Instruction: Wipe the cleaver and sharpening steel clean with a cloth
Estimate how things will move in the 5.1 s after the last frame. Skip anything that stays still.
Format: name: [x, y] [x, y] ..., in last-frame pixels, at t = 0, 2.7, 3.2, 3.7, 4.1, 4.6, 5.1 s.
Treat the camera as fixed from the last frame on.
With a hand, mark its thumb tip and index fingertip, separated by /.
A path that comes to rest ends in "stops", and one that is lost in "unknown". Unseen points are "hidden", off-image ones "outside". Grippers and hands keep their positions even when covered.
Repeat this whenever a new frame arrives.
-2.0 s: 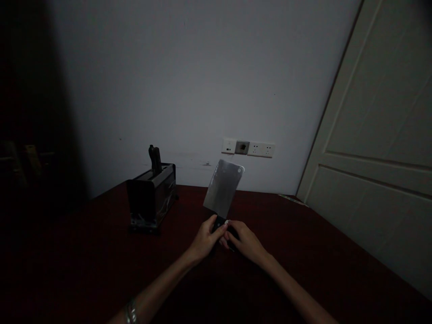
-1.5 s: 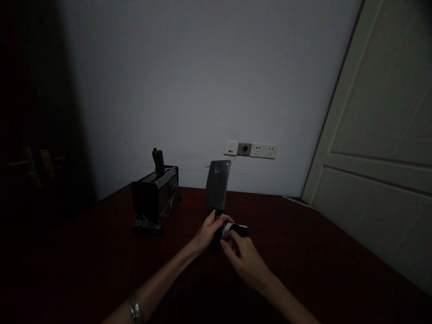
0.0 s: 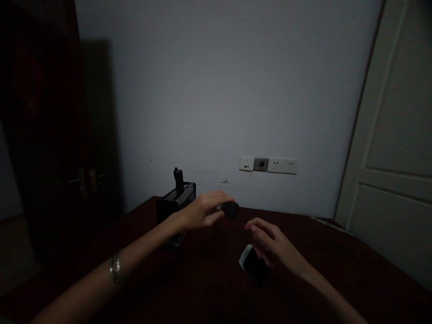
broad steel cleaver with black handle: [227, 209] [167, 165] [167, 167] [170, 172] [169, 174] stops
left hand: [224, 212]/[237, 206] [171, 143]/[173, 142] [172, 146]/[174, 145] [173, 156]/[175, 155] [173, 164]/[174, 162] [173, 171]/[174, 169] [173, 178]/[174, 174]

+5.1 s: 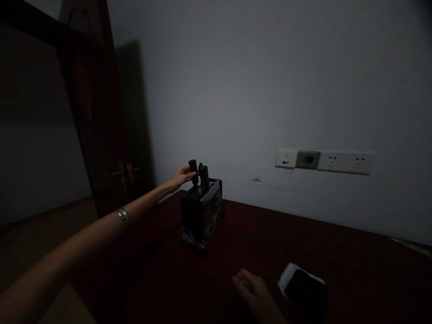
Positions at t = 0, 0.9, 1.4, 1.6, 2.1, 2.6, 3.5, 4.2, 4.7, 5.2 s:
shiny steel cleaver with black handle: [205, 176] [205, 176] [205, 176] [205, 176] [205, 176] [205, 176] [207, 177] [207, 177] [205, 172] [203, 163]
left hand: [197, 174]/[198, 170] [199, 180]/[198, 177] [192, 174]/[191, 168] [180, 177]/[180, 176] [181, 222]/[178, 216] stops
right hand: [232, 276]/[238, 291] [233, 279]/[239, 294] [233, 280]/[237, 294] [233, 281]/[237, 294] [230, 280]/[234, 290] [217, 187]/[216, 184] [202, 185]/[206, 181] [201, 183]/[206, 182] [201, 170]/[206, 170] [197, 156]/[203, 152]

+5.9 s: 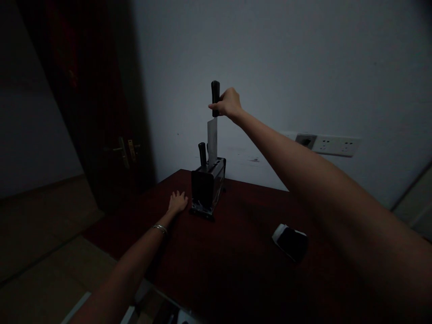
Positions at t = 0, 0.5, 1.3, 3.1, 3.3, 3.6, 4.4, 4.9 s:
shiny steel cleaver with black handle: [213, 125] [241, 109] [302, 164] [294, 193] [284, 189] [279, 183] [277, 196] [281, 198]
black cloth with white edge: [290, 242] [290, 242] [290, 242] [290, 242] [290, 242] [290, 242] [293, 240] [316, 216]
left hand: [187, 197]/[184, 193] [187, 196]/[184, 192] [201, 253]/[186, 247] unknown
right hand: [210, 108]/[215, 103] [242, 87]/[250, 84] [305, 149]/[308, 146] [288, 220]/[274, 213] [284, 222]/[272, 208] [304, 221]/[299, 200] [296, 240]/[296, 234] [315, 209]/[311, 212]

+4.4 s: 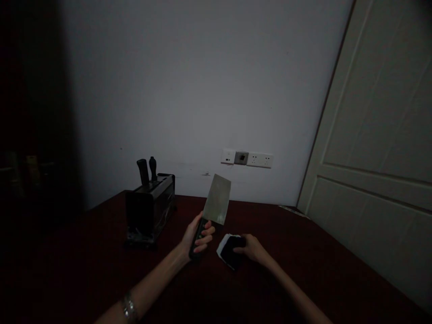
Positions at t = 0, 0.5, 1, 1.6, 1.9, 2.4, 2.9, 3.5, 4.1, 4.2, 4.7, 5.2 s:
shiny steel cleaver with black handle: [214, 210] [216, 211] [219, 213] [221, 214] [219, 214] [222, 218] [218, 218] [215, 212] [215, 212] [215, 207] [215, 207] [216, 213]
black cloth with white edge: [231, 250] [245, 223] [231, 182] [252, 165] [216, 205] [234, 187] [224, 197] [229, 185] [227, 191] [217, 210] [219, 206] [227, 196]
left hand: [204, 213]/[205, 227] [206, 216]/[206, 230] [208, 219]/[208, 234] [208, 220]/[209, 236] [207, 219]/[207, 234] [211, 223]/[212, 239] [209, 221]/[210, 237] [205, 217]/[205, 232] [205, 217]/[206, 233] [203, 216]/[204, 232] [204, 217]/[203, 232] [206, 218]/[205, 234]
right hand: [236, 250]/[236, 243] [247, 216]/[245, 219] [233, 185]/[231, 175] [250, 167]/[247, 162] [222, 215]/[206, 199] [225, 200]/[221, 183] [220, 203]/[214, 186] [223, 194]/[217, 180] [222, 202]/[216, 185] [216, 225]/[206, 205] [217, 221]/[208, 202] [223, 208]/[215, 191]

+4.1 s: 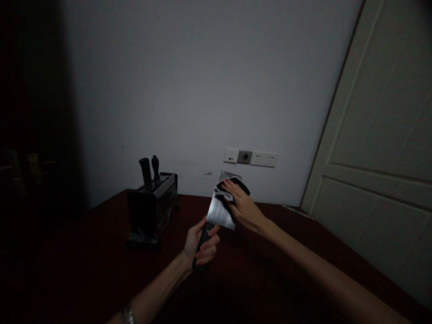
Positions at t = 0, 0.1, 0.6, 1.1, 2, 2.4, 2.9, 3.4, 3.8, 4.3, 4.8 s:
black cloth with white edge: [232, 191] [221, 211] [224, 206] [232, 196] [239, 190] [229, 225] [233, 221] [228, 216] [226, 217] [225, 222] [229, 214]
right hand: [227, 202]/[220, 185] [220, 226]/[210, 206] [222, 223]/[212, 203] [228, 208]/[220, 191] [237, 200]/[229, 185] [230, 240]/[217, 219] [237, 237]/[222, 218] [231, 235]/[215, 216] [227, 236]/[214, 217] [226, 236]/[213, 218] [229, 233]/[217, 215]

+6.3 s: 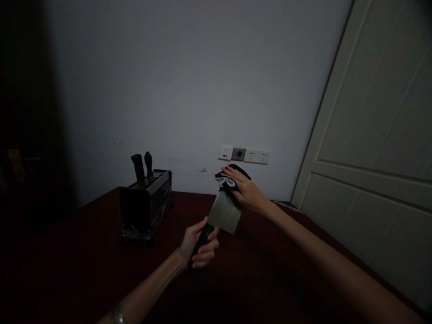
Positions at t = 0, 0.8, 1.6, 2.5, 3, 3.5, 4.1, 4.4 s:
shiny steel cleaver with black handle: [221, 217] [221, 210] [212, 200] [214, 204] [217, 202] [216, 206] [214, 203] [210, 202]
black cloth with white edge: [232, 178] [244, 181] [227, 225] [219, 199] [221, 202] [233, 207] [241, 203] [243, 227]
left hand: [208, 217]/[210, 237] [207, 217]/[207, 236] [199, 211]/[197, 227] [205, 215]/[203, 230] [206, 216]/[204, 233] [206, 216]/[202, 232] [201, 212]/[200, 228] [198, 210]/[198, 226]
right hand: [230, 188]/[220, 174] [245, 190]/[235, 173] [234, 244]/[219, 224] [217, 212]/[208, 204] [216, 223]/[212, 213] [233, 229]/[226, 220] [246, 210]/[242, 205] [242, 228]/[238, 224]

